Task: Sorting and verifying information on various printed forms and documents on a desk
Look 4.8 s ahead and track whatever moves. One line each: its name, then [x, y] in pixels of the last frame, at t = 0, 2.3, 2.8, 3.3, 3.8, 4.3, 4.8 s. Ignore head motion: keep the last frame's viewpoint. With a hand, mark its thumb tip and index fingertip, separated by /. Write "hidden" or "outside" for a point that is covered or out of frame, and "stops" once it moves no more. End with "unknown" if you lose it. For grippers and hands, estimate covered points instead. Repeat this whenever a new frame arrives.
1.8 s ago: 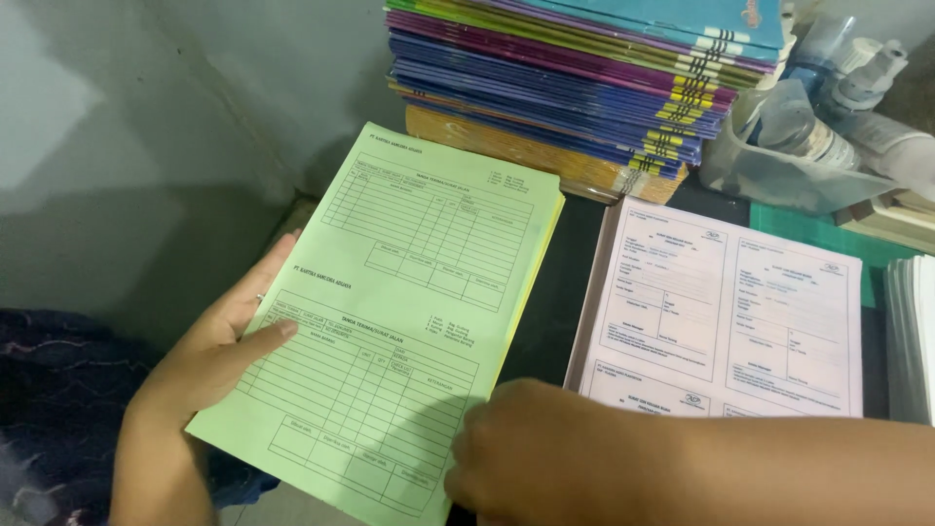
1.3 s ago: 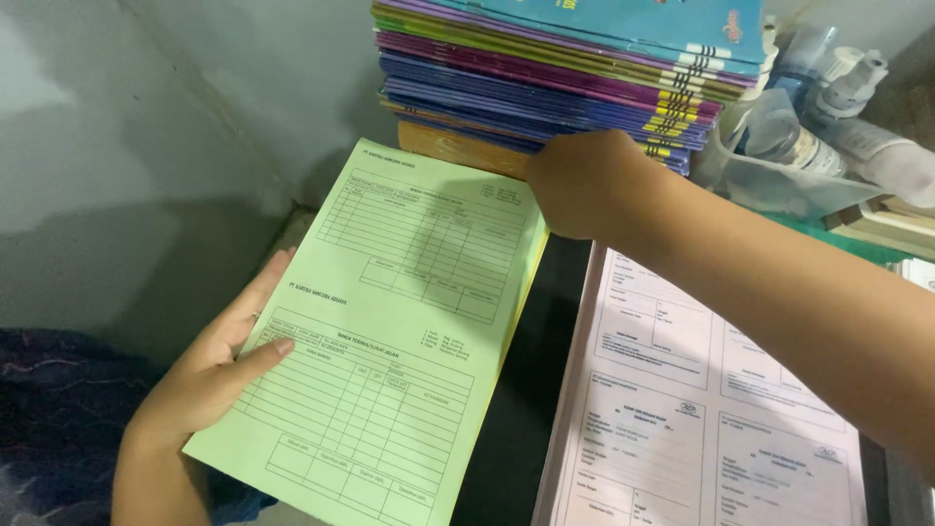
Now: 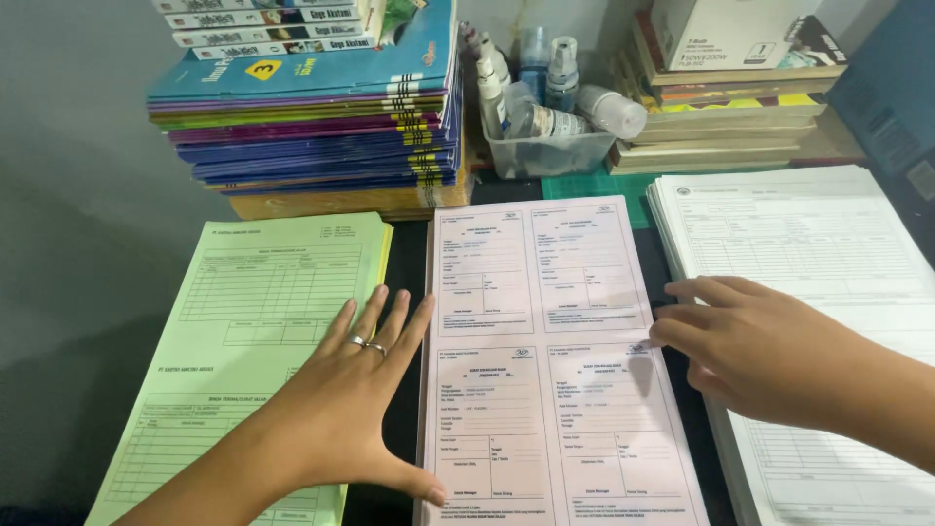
white printed checklist form: hidden hidden outside [925, 354] [877, 342] [639, 367] [557, 350]
pink printed table form: hidden hidden hidden outside outside [671, 367] [576, 351]
left hand: [446, 507]/[436, 302] [573, 413]/[614, 336] [704, 356]/[797, 312] [785, 337]/[765, 358] [767, 345]/[748, 351] [481, 364]/[499, 351] [416, 333]/[439, 344]

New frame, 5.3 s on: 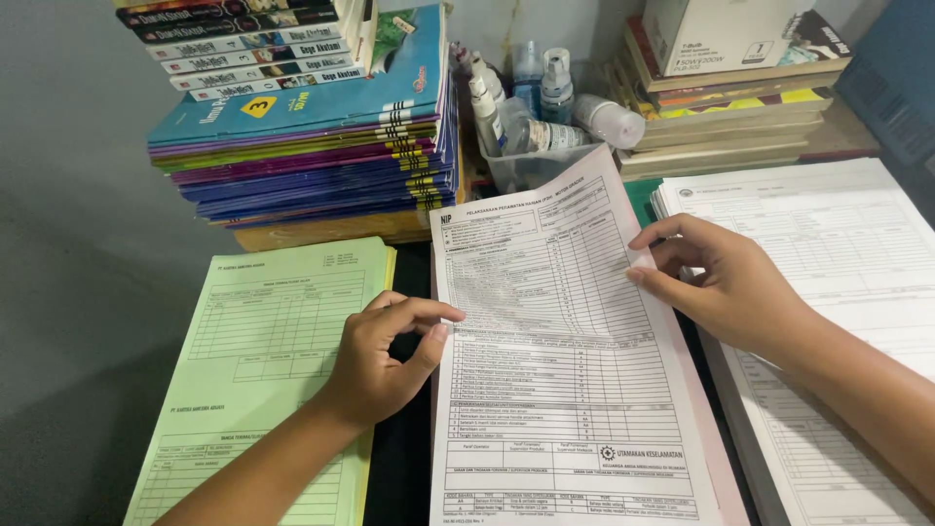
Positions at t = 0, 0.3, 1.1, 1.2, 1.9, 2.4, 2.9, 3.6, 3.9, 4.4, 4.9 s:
white printed checklist form: [558, 351] [553, 346] [571, 361] [572, 358] [571, 356] [566, 357] [577, 353] [593, 357] [594, 362] [579, 365] [573, 366]
pink printed table form: [573, 354] [567, 349] [567, 360] [568, 361] [561, 360] stops
left hand: [442, 331]/[457, 323] [436, 329]/[456, 317] [454, 345]/[465, 337] [451, 348]/[464, 339] [434, 312]/[433, 273] [440, 319]/[434, 273] [439, 317]/[440, 275] [446, 321]/[441, 269] [445, 323]/[449, 271] [453, 349]/[464, 306] [457, 353]/[476, 313]
right hand: [635, 273]/[636, 258] [645, 272]/[628, 265] [639, 280]/[635, 246] [642, 274]/[635, 247] [641, 277]/[623, 258] [634, 283]/[623, 270] [644, 275]/[639, 255] [653, 276]/[642, 262] [652, 289]/[643, 267] [645, 299]/[625, 273] [640, 301]/[622, 270]

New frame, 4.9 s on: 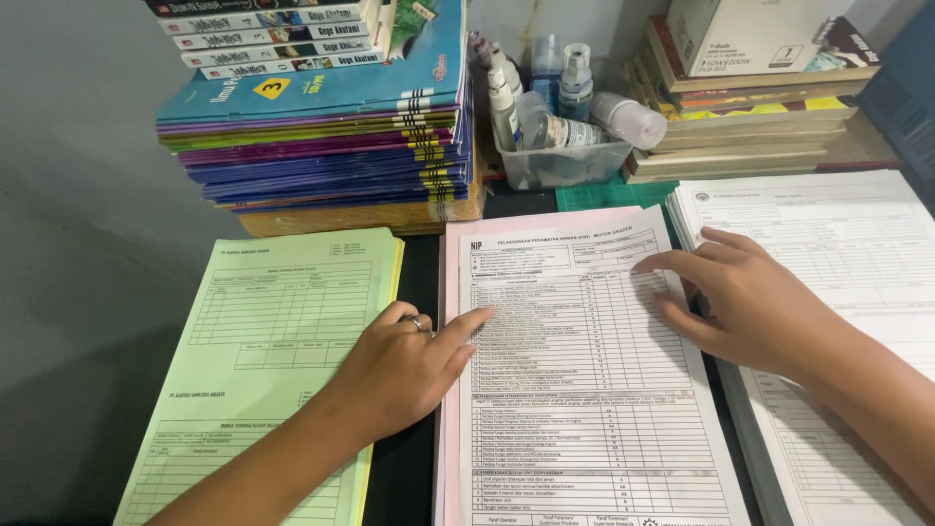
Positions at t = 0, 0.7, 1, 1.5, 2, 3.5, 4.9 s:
white printed checklist form: [584, 368] [580, 373] [581, 375] [579, 375] [578, 374] [593, 361] [863, 341]
left hand: [467, 350]/[487, 310] [464, 351]/[486, 310] [458, 349]/[486, 312] [430, 340]/[487, 314] [441, 331]/[463, 311] [455, 334]/[457, 315] [458, 334]/[452, 320]
right hand: [654, 304]/[637, 272] [656, 309]/[627, 276] [656, 311]/[627, 283] [656, 311]/[626, 280] [656, 310]/[627, 279] [658, 296]/[639, 280] outside

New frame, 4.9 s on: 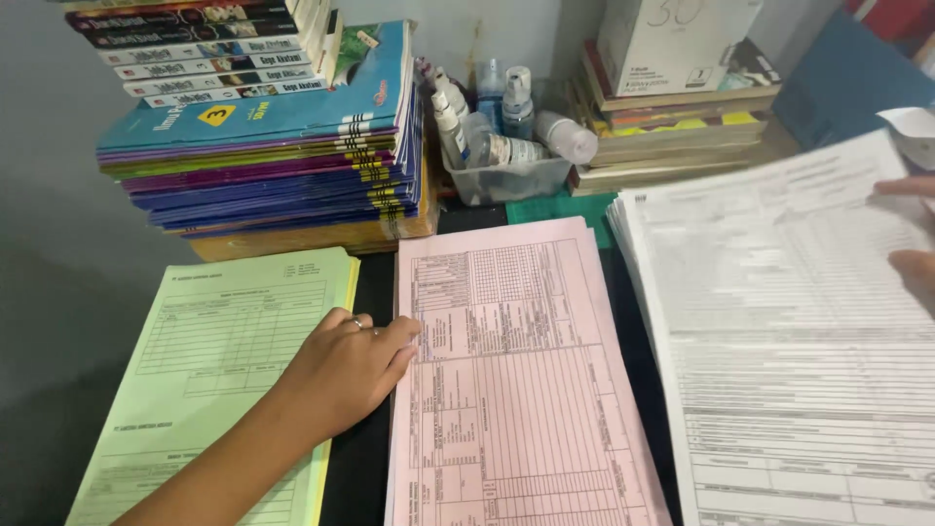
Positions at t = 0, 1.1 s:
white printed checklist form: [796, 343] [839, 358]
left hand: [408, 354]/[403, 340] [630, 335]/[755, 194]

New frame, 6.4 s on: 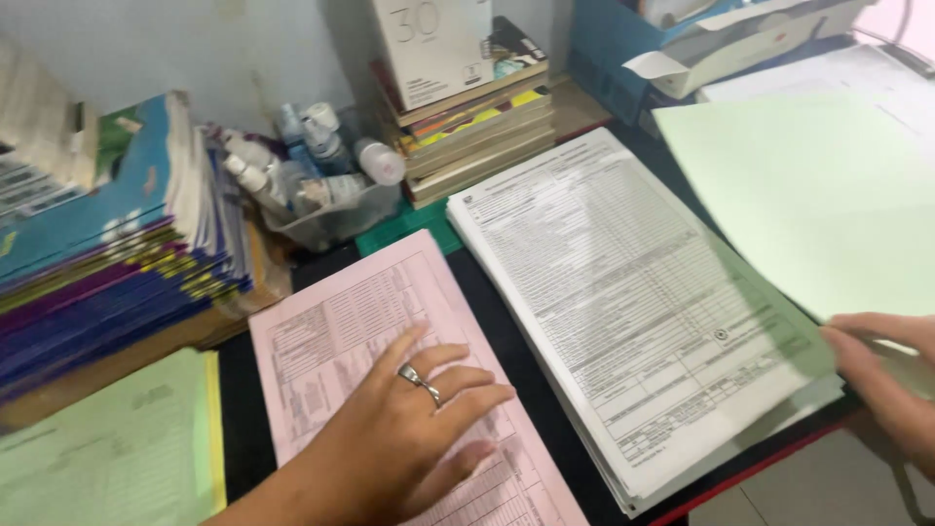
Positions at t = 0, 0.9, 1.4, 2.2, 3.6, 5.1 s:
blank light green sheet: [825, 205] [664, 294] [346, 441] outside outside outside
left hand: [490, 448]/[504, 398] [574, 300]/[588, 274] [244, 480]/[278, 421] outside outside outside
right hand: [831, 337]/[831, 326] [748, 272]/[758, 182] [483, 305]/[444, 284] [167, 441]/[157, 463] [202, 406]/[217, 406] outside

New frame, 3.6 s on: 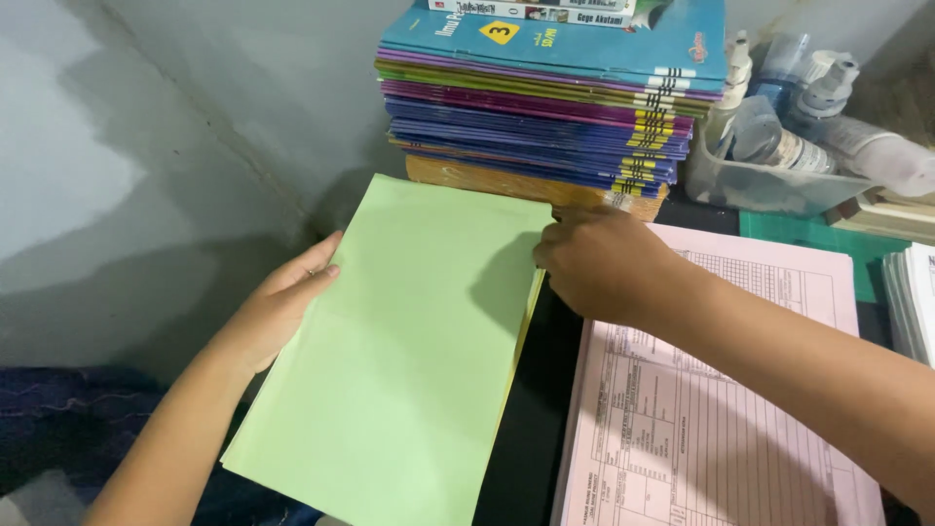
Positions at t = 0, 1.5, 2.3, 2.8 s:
blank light green sheet: [397, 343] [410, 353] [417, 344] [417, 344]
left hand: [328, 272]/[332, 233] [288, 358]/[301, 312] [317, 346]/[300, 272] [608, 348]/[605, 323]
right hand: [560, 263]/[563, 270] [544, 412]/[555, 421] [656, 291]/[662, 293] [894, 405]/[889, 378]

